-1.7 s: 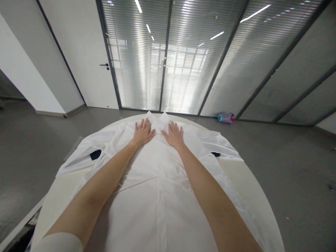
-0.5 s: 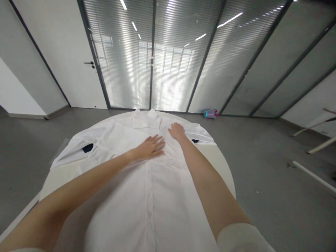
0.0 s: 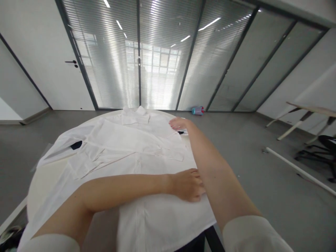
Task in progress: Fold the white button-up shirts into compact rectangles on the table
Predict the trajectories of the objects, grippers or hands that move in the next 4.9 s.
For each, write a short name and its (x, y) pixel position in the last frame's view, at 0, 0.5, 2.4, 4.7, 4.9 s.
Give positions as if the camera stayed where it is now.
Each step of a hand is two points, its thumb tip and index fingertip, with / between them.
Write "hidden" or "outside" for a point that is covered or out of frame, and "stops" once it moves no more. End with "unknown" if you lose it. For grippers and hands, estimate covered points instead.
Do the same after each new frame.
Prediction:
left hand: (202, 196)/(199, 193) (203, 196)/(202, 189) (166, 217)/(160, 218) unknown

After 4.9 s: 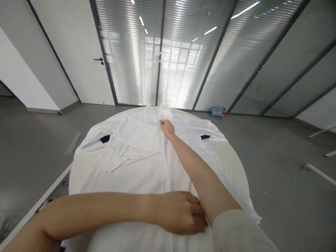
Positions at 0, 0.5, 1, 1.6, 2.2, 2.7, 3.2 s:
left hand: (203, 237)/(200, 229) (202, 251)/(213, 207) (199, 221)/(214, 211) (205, 231)/(213, 224) (203, 240)/(213, 207) (205, 233)/(216, 223) (203, 231)/(209, 217)
right hand: (160, 121)/(161, 125) (156, 135)/(159, 126) (154, 122)/(159, 116) (164, 111)/(167, 109) (167, 136)/(173, 129) (163, 121)/(171, 118) (164, 116)/(172, 113)

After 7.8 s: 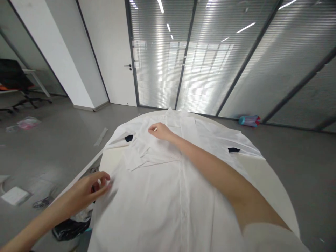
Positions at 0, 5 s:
white button-up shirt: (172, 161) (179, 167)
left hand: (113, 185)/(111, 183) outside
right hand: (150, 132)/(148, 133) (182, 159)/(184, 162)

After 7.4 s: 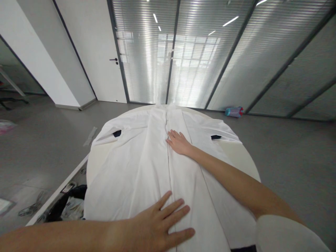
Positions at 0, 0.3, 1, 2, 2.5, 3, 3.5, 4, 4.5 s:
left hand: outside/(195, 232) (174, 247)/(196, 230) (171, 142)/(170, 134) (164, 128)/(162, 129) (167, 132)/(163, 132) unknown
right hand: (167, 140)/(168, 133) (168, 138)/(168, 131) (177, 141)/(180, 133) (178, 138)/(180, 140) (167, 135)/(171, 134) (167, 136)/(168, 136) (168, 151)/(171, 154) (184, 184)/(177, 168) outside/(174, 209)

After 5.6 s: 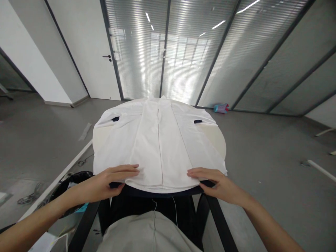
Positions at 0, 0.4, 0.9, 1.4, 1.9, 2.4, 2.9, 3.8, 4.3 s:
white button-up shirt: (160, 137) (160, 129) (160, 128) (159, 124) (159, 124) (159, 124) (159, 124) (159, 128) (160, 125)
left hand: (124, 183)/(139, 175) (135, 133)/(130, 138) (144, 126)/(139, 126) (138, 142)/(139, 133) (156, 133)/(159, 124) (154, 140)/(152, 128) (149, 128)/(150, 122) (151, 99)/(148, 98) (141, 119)/(143, 121)
right hand: (198, 183)/(188, 176) (189, 134)/(188, 136) (178, 128)/(178, 126) (182, 143)/(182, 134) (160, 135)/(161, 127) (166, 141)/(170, 130) (175, 122)/(174, 124) (170, 101)/(170, 101) (178, 122)/(175, 121)

